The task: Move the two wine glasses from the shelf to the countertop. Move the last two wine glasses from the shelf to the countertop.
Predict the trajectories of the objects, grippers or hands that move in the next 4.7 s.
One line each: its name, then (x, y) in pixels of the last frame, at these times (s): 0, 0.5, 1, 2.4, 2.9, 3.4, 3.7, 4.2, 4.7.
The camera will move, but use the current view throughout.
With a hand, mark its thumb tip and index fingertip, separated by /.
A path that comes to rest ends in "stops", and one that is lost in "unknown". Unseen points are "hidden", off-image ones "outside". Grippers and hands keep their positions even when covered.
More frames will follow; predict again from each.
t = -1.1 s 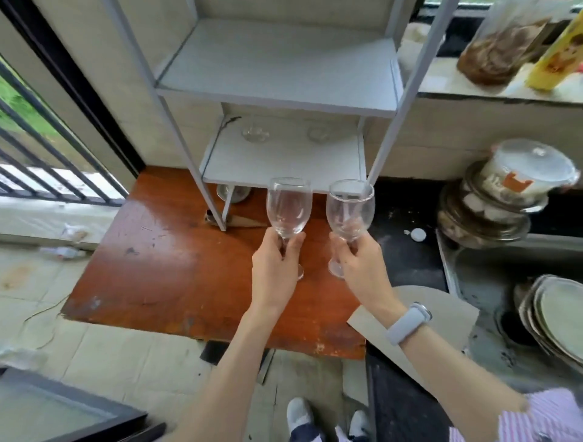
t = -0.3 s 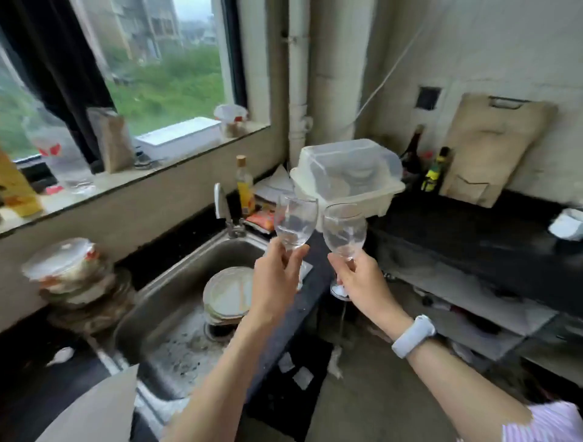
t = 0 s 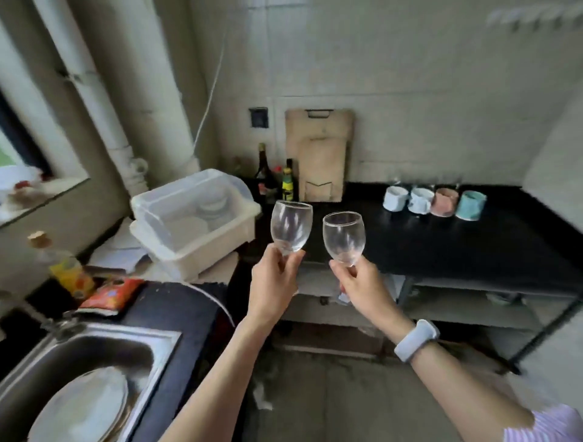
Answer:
clear wine glass: (291, 237) (392, 197) (408, 202) (405, 207) stops
clear wine glass: (343, 247) (439, 210) (435, 213) (421, 207) stops
left hand: (304, 249)/(296, 261) (399, 201)/(392, 206) (413, 207)/(409, 210) (405, 218)/(402, 214) (345, 195)/(339, 191) (199, 296)/(182, 292) unknown
right hand: (333, 258)/(338, 268) (427, 216)/(430, 224) (427, 217)/(428, 223) (419, 218)/(420, 215) (363, 194)/(358, 192) (232, 259)/(215, 258) outside unknown

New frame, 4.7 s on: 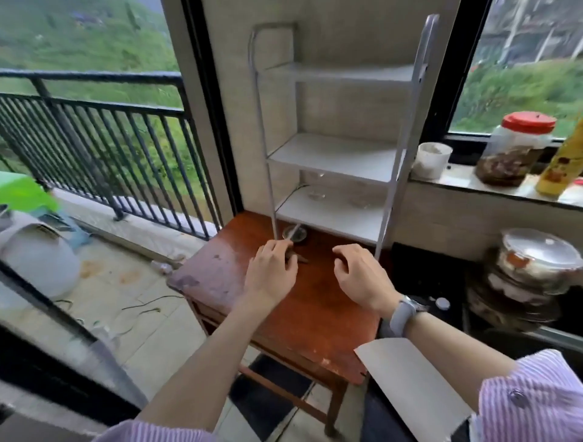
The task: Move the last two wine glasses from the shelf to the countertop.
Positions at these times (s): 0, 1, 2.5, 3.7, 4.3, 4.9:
left hand: (295, 254)/(292, 241) (323, 187)/(314, 174) unknown
right hand: (337, 258)/(333, 246) (355, 198)/(368, 185) unknown

